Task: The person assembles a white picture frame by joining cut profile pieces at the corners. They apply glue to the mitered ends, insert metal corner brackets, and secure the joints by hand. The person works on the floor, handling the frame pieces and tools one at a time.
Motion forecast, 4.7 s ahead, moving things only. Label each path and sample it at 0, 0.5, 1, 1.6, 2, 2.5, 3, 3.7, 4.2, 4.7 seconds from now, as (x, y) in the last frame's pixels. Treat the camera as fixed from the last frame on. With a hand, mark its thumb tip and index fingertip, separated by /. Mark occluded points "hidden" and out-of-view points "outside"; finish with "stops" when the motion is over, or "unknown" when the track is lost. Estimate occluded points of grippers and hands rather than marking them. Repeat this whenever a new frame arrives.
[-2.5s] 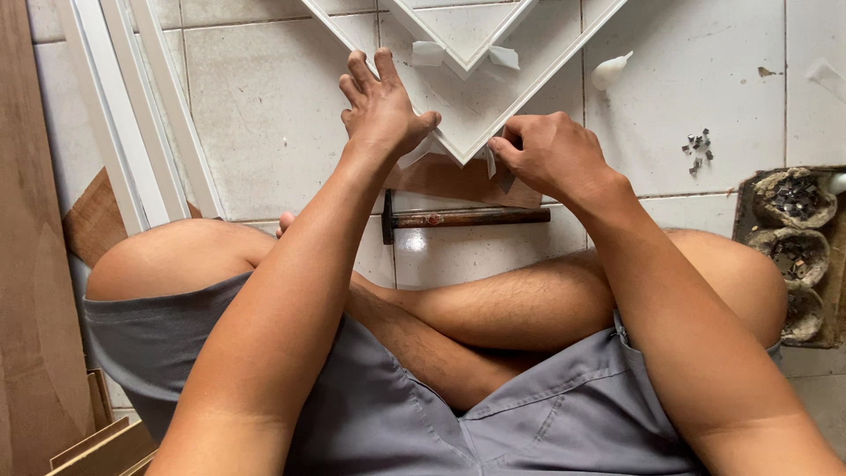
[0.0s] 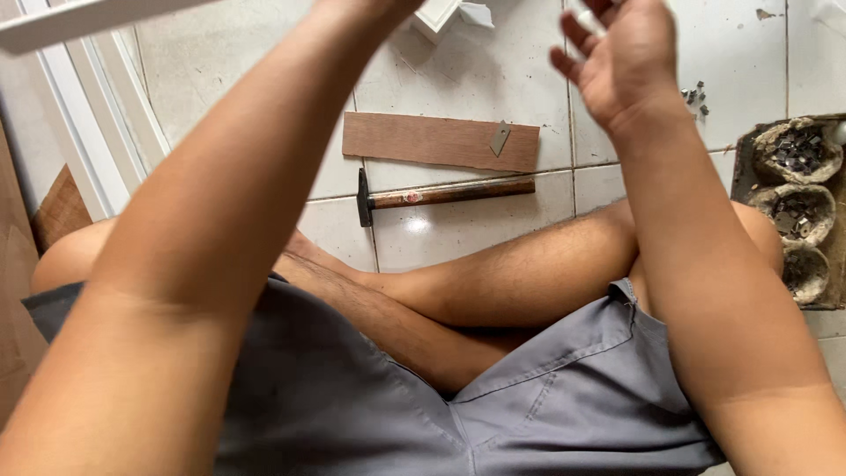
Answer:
white L-shaped frame half: hidden hidden (544, 69) outside outside outside outside outside outside outside
white L-shaped frame half: (434, 24) (442, 20) (450, 16) (341, 26) (207, 77) outside outside outside outside outside
right hand: outside (466, 44)/(444, 40) outside outside outside outside (462, 41)/(482, 54) (461, 32)/(451, 23) (455, 52)/(441, 40) (445, 56)/(435, 62)

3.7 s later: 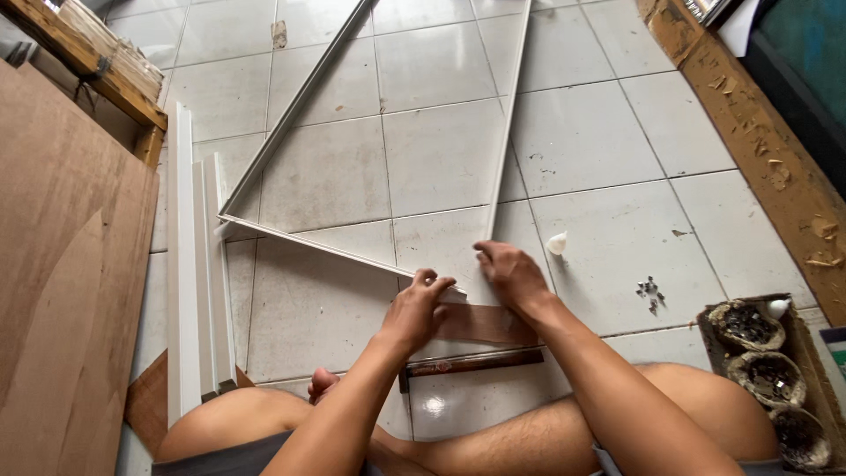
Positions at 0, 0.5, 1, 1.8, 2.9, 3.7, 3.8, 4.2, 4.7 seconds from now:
white L-shaped frame half: (513, 99) (527, 99) (526, 106) (525, 112) (524, 121) stops
white L-shaped frame half: (271, 231) (273, 205) (281, 204) stops
left hand: (442, 312)/(451, 285) (443, 271)/(438, 261) (458, 294)/(456, 276) (453, 275)/(460, 267) (459, 261)/(446, 268) (456, 251)/(454, 254) (456, 255)/(453, 256) (476, 270)/(451, 266) (462, 263)/(451, 271)
right hand: (479, 255)/(472, 249) (476, 265)/(466, 258) (470, 268)/(463, 271) (480, 262)/(462, 264) (477, 264)/(453, 235) (479, 260)/(455, 243) (479, 265)/(460, 246) (469, 275)/(457, 253) (466, 272)/(457, 250)

